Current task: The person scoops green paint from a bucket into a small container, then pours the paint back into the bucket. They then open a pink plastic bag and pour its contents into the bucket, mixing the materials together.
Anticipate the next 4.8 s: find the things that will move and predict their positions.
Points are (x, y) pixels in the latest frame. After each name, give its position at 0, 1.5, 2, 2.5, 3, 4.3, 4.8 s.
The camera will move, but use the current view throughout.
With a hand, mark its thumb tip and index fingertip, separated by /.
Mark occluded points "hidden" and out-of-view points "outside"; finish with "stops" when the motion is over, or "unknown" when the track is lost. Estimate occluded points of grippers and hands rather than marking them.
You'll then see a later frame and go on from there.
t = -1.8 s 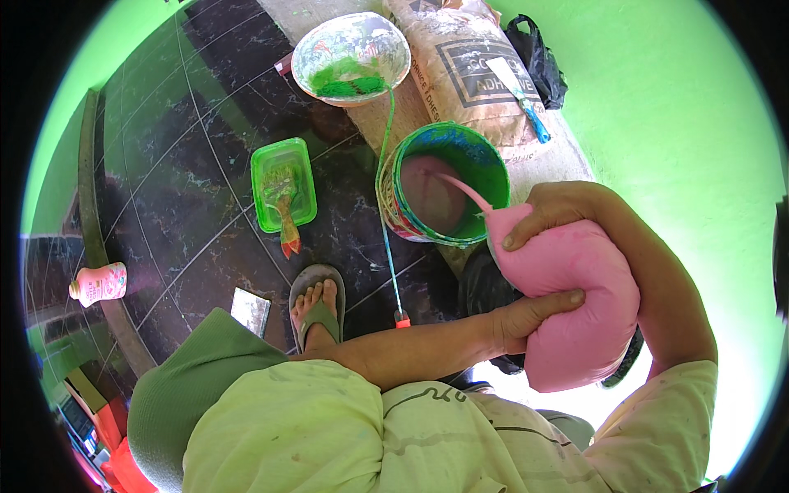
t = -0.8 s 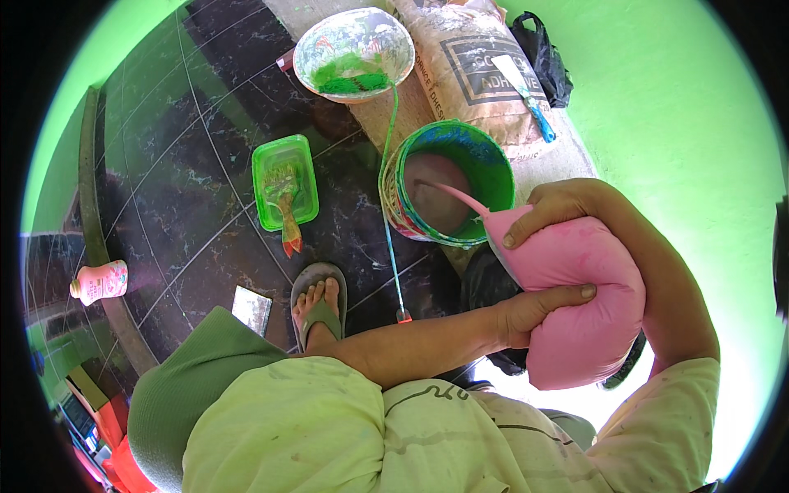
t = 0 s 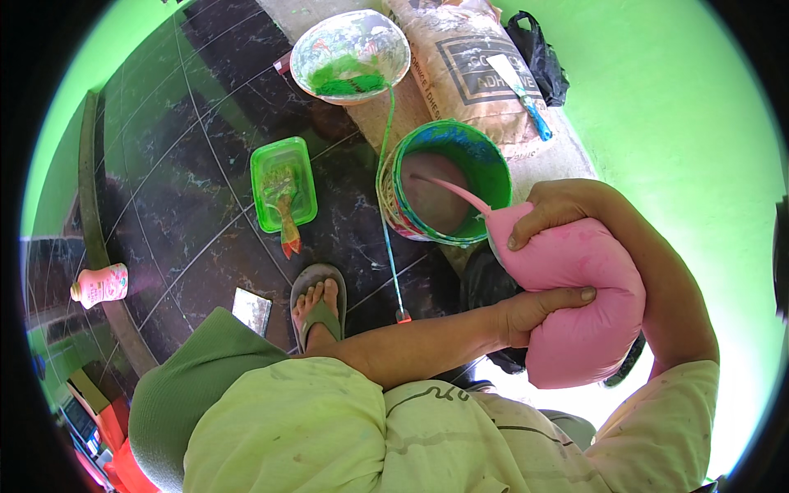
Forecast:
pink plastic bag of paint: (579, 287) (570, 280) (571, 282) (567, 283) (569, 281) (560, 280) (560, 276)
left hand: (593, 288)/(608, 292) (585, 288)/(598, 288) (585, 291)/(597, 292) (587, 292)/(598, 293) (585, 292)/(598, 295) (577, 295)/(590, 294) (575, 294)/(588, 289)
right hand: (517, 249)/(542, 239) (517, 241)/(531, 233) (519, 240)/(529, 234) (511, 249)/(525, 238) (517, 242)/(528, 231) (507, 240)/(519, 236) (512, 232)/(517, 224)

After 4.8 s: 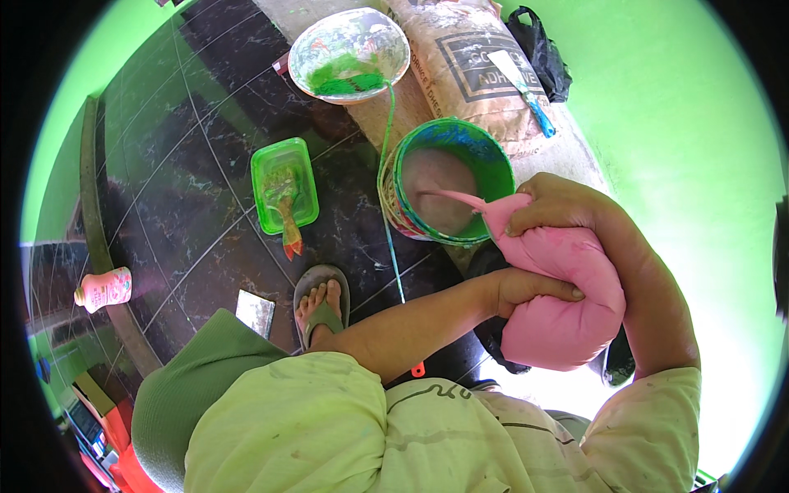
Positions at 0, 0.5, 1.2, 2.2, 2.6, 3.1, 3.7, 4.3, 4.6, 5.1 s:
pink plastic bag of paint: (565, 276) (565, 275) (552, 265) (557, 269) (553, 260) (549, 262) (550, 264) (542, 257) (547, 262) (552, 263)
left hand: (580, 295)/(593, 289) (577, 295)/(590, 285) (572, 297)/(581, 278) (574, 285)/(585, 275) (575, 284)/(580, 267) (574, 286)/(580, 271) (573, 291)/(578, 276) (570, 290)/(570, 265) (571, 276)/(577, 267) (573, 255)/(590, 262)
right hand: (516, 231)/(522, 223) (521, 224)/(518, 222) (513, 223)/(514, 214) (512, 224)/(515, 220) (503, 224)/(503, 216) (507, 232)/(511, 220) (516, 225)/(508, 218) (512, 228)/(511, 208) (505, 227)/(517, 217) (497, 242)/(525, 218)

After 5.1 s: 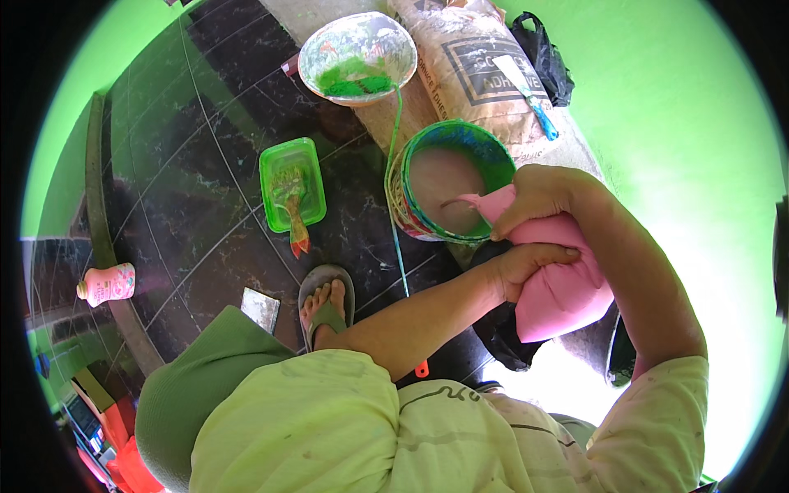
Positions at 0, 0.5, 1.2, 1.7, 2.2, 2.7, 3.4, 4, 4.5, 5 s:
pink plastic bag of paint: (556, 261) (558, 260) (557, 262) (553, 259) (549, 254) (546, 254) (541, 254) (542, 257) (532, 263) (524, 263)
left hand: (576, 253)/(592, 260) (578, 259)/(593, 256) (570, 259)/(584, 249) (567, 259)/(572, 249) (565, 259)/(568, 242) (564, 257)/(567, 241) (560, 259)/(560, 238) (561, 258)/(561, 240) (558, 263)/(552, 239) (554, 264)/(550, 244)
right hand: (502, 240)/(529, 218) (511, 235)/(536, 216) (518, 211)/(521, 213) (519, 207)/(500, 208) (511, 209)/(498, 201) (510, 203)/(499, 199) (514, 201)/(504, 201) (512, 202)/(506, 200) (505, 212)/(504, 210) (498, 213)/(500, 208)

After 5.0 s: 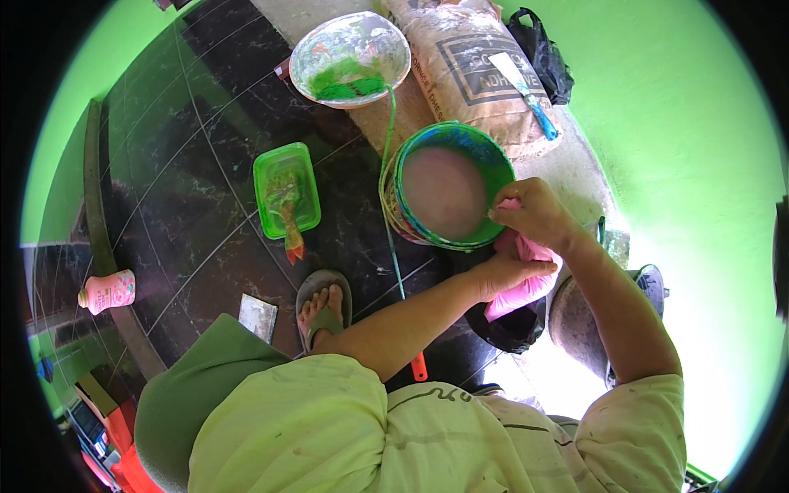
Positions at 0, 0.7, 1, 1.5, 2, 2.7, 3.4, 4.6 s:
pink plastic bag of paint: (523, 267) (506, 254) (503, 256) (515, 263) (503, 264) (486, 267) (514, 270) (558, 250)
left hand: (554, 268)/(550, 247) (527, 264)/(499, 247) (531, 280)/(493, 256) (532, 298)/(512, 261) (526, 273)/(519, 252) (514, 283)/(512, 268) (520, 285)/(511, 260) (587, 223)/(571, 218)
right hand: (497, 216)/(498, 211) (490, 225)/(489, 223) (501, 237)/(498, 231) (545, 276)/(538, 273) (592, 272)/(586, 270) (475, 202)/(457, 189) (571, 294)/(571, 256) (621, 277)/(629, 251)

